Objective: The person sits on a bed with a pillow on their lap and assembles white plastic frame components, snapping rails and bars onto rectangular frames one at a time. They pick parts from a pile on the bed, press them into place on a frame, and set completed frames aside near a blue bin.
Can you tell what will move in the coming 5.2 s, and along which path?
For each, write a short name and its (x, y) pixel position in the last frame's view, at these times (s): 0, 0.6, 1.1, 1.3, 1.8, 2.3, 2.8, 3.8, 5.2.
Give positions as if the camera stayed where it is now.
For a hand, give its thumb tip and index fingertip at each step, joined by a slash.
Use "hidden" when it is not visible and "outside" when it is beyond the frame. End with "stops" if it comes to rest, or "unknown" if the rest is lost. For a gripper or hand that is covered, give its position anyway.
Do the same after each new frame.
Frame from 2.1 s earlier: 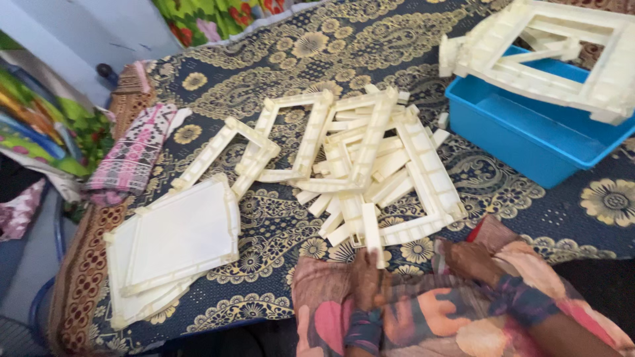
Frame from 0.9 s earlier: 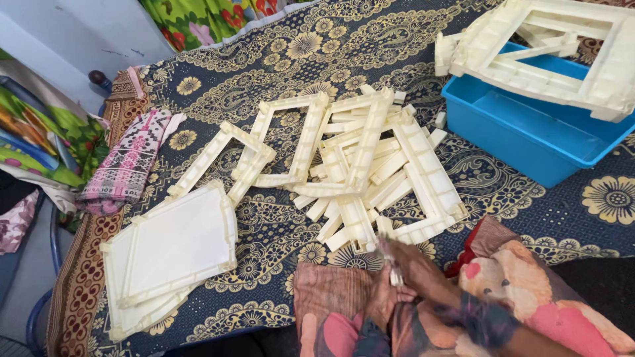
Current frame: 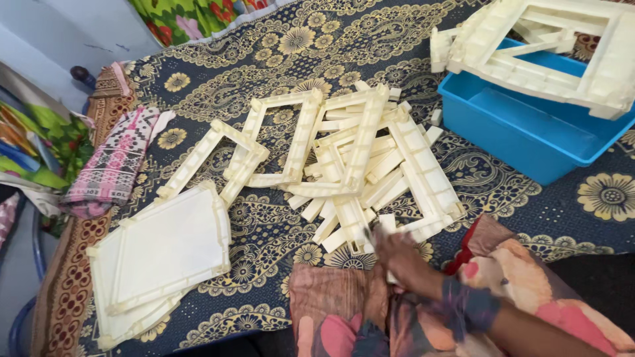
white plastic bar: (390, 243) (395, 237) (391, 248) (390, 240) (381, 234) (387, 230) (392, 228) (385, 238) (382, 241)
small pink-grey wiping cloth: (377, 236) (378, 232) (383, 219) (380, 239) (376, 223) (378, 243) (380, 234) (376, 234) (376, 229)
left hand: (383, 262)/(393, 262) (386, 255)/(393, 247) (382, 256)/(390, 252) (380, 259)/(387, 250) (390, 256)/(391, 254) (381, 265)/(380, 256) (388, 260)/(388, 251) (375, 263)/(382, 260) (385, 268)/(387, 260)
right hand: (396, 255)/(378, 234) (400, 256)/(386, 228) (403, 237)/(381, 217) (402, 271)/(383, 246) (398, 241)/(383, 224) (391, 271)/(372, 249) (396, 253)/(378, 233) (391, 262)/(379, 246) (391, 260)/(378, 250)

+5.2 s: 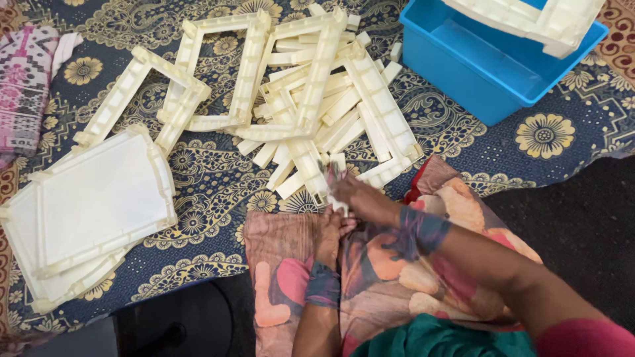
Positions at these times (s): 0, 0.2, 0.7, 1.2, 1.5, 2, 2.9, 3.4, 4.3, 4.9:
white plastic bar: (338, 185) (343, 188) (352, 190) (335, 183) (337, 191) (341, 188) (222, 188) (222, 201) stops
white plastic bar: (292, 184) (292, 184) (292, 184) (292, 184) (292, 184) (292, 184) (292, 184) (292, 184) (347, 197) (357, 192)
small pink-grey wiping cloth: (332, 175) (344, 151) (359, 142) (347, 175) (349, 162) (336, 183) (359, 179) (351, 178) (346, 160) (358, 141)
left hand: (341, 211)/(343, 203) (341, 210)/(345, 207) (341, 210)/(346, 205) (340, 206)/(349, 208) (338, 208)/(347, 209) (347, 214)/(345, 200) (242, 206)/(218, 204) (305, 198)/(290, 186) (336, 201)/(348, 193) (353, 205)/(356, 194)
right hand: (347, 204)/(335, 195) (349, 169)/(339, 165) (357, 169)/(352, 162) (349, 211)/(337, 191) (348, 177)/(339, 165) (353, 210)/(338, 193) (361, 174)/(356, 168) (358, 185)/(348, 176) (344, 182)/(336, 161) (363, 155)/(359, 139)

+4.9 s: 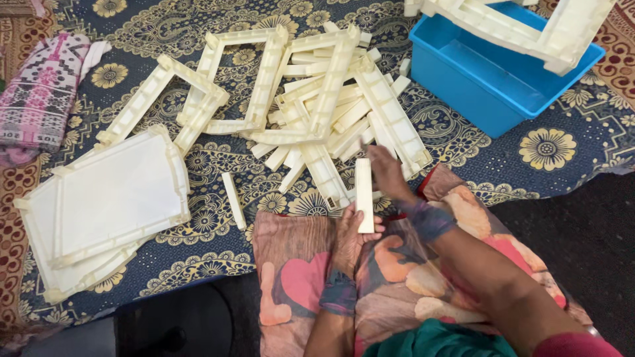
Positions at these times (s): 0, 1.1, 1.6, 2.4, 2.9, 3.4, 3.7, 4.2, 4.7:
white plastic bar: (364, 195) (356, 194) (346, 189) (338, 206) (370, 229) (360, 212) (360, 207) (361, 212) (364, 201)
small pink-grey wiping cloth: (366, 150) (346, 202) (337, 208) (345, 189) (354, 192) (355, 185) (338, 211) (362, 176) (363, 211)
left hand: (359, 211)/(363, 202) (342, 209)/(349, 207) (349, 222)/(349, 209) (360, 219)/(347, 201) (361, 222)/(353, 201) (364, 238)/(356, 215) (361, 242)/(352, 213) (359, 236)/(353, 213) (373, 236)/(345, 202)
right hand: (371, 163)/(367, 148) (354, 225)/(342, 205) (349, 232)/(335, 215) (353, 192)/(345, 186) (357, 198)/(353, 178) (354, 211)/(350, 205) (364, 233)/(342, 218) (365, 201)/(355, 183) (364, 206)/(356, 200)

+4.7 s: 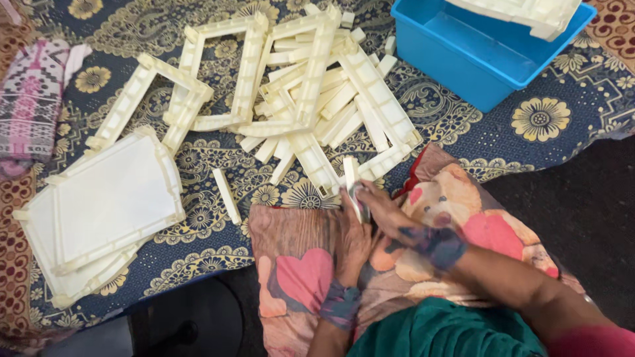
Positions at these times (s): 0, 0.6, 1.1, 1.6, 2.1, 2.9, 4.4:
white plastic bar: (354, 188) (368, 177) (347, 191) (350, 203) (353, 195) (352, 188) (191, 156)
small pink-grey wiping cloth: (359, 196) (353, 180) (357, 181) (337, 182) (341, 191) (352, 156) (352, 169)
left hand: (370, 221)/(340, 190) (357, 246)/(328, 218) (349, 200)/(338, 186) (334, 202)/(356, 206) (360, 210)/(355, 194) (356, 206)/(355, 197) (402, 223)/(400, 214)
right hand: (360, 192)/(352, 186) (374, 154)/(355, 163) (355, 174)/(352, 174) (343, 201)/(339, 187) (364, 222)/(341, 184) (357, 176)/(348, 153) (360, 164)/(357, 148)

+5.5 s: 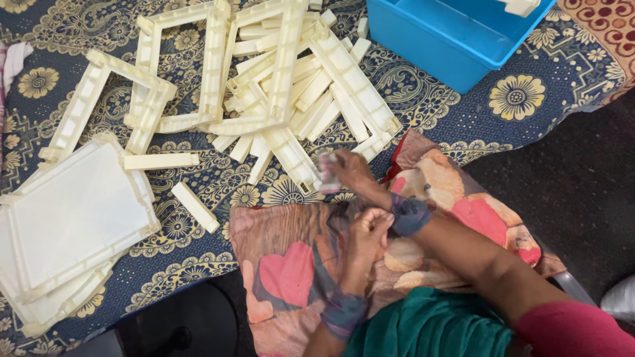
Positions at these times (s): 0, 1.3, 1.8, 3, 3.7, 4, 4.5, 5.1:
small pink-grey wiping cloth: (328, 172) (328, 161) (319, 154) (318, 167) (335, 250) (353, 250) (324, 140) (361, 140)
white rectangular plastic frame: (252, 67) (252, 67) (252, 67) (252, 67) (252, 67) (252, 67) (252, 67) (282, 96)
left hand: (388, 217)/(386, 218) (359, 207)/(356, 201) (363, 200)/(362, 193) (381, 193)/(368, 176) (312, 183)/(292, 174) (307, 192)/(293, 189) (321, 196)/(307, 189) (304, 196)/(306, 186)
right hand: (332, 166)/(334, 163) (331, 169)/(328, 156) (321, 165)/(320, 153) (327, 172)/(327, 165) (334, 260)/(324, 245) (333, 236)/(327, 239) (311, 109)/(321, 130) (352, 113)/(352, 115)

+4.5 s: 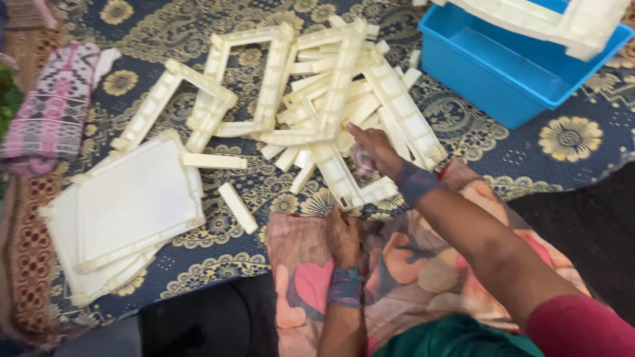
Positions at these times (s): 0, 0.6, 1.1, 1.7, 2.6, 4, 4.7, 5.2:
small pink-grey wiping cloth: (362, 159) (399, 163) (412, 176) (436, 178) (362, 217) (427, 150) (396, 141) (398, 110)
white rectangular plastic frame: (313, 84) (332, 113) (329, 116) (362, 150) (367, 146) (366, 150) stops
left hand: (351, 213)/(339, 204) (335, 210)/(337, 202) (309, 213)/(307, 200) (352, 225)/(347, 212) (335, 213)/(344, 205) (340, 218)/(347, 209) (339, 219)/(344, 211) (344, 222)/(345, 211)
right hand: (353, 128)/(360, 149) (393, 136)/(393, 138) (416, 162)/(408, 149) (427, 146)/(426, 147) (356, 226)/(354, 216) (421, 166)/(425, 148) (401, 160)/(404, 139) (403, 126)/(393, 105)

